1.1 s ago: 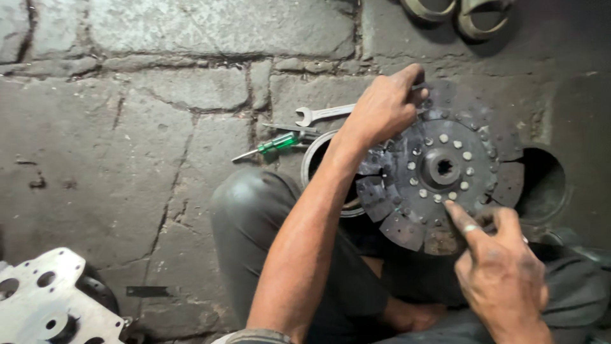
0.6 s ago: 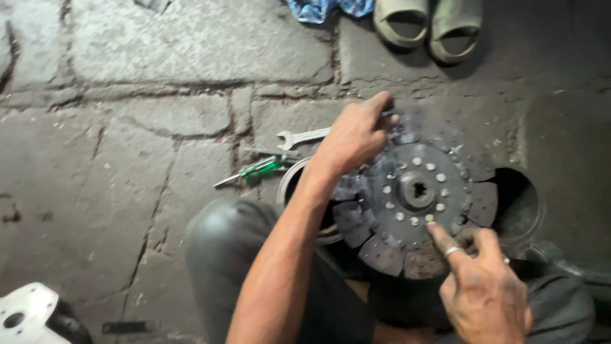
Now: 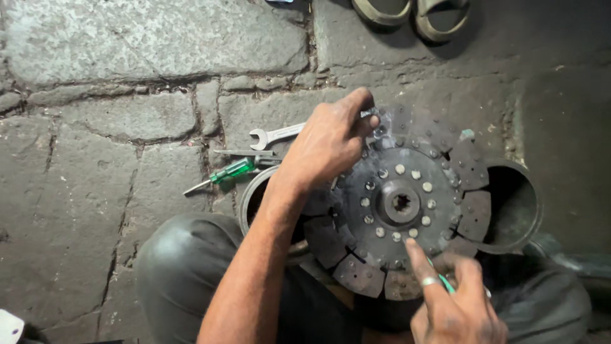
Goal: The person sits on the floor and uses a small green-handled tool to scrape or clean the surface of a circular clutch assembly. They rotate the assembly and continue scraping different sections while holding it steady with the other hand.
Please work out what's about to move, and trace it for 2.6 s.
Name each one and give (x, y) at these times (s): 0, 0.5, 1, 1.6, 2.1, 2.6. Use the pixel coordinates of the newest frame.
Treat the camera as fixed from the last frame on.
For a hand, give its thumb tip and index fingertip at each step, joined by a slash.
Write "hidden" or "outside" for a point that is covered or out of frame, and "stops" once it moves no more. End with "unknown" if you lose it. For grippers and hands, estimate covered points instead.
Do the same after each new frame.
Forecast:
circular metal clutch disc: (400, 203) (399, 201) (400, 190) (407, 201) (475, 254) (457, 266)
small green-handled tool: (445, 283) (467, 293) (480, 300) (462, 297) (459, 295) hidden
left hand: (375, 116)/(365, 107) (373, 119)/(363, 110) (375, 114)/(360, 104) (399, 148)/(383, 93) (478, 204)/(462, 171) (406, 229)/(388, 205)
right hand: (433, 303)/(406, 242) (436, 302)/(414, 256) (485, 317)/(468, 289) (467, 309)/(462, 285) (466, 311)/(462, 284) unknown

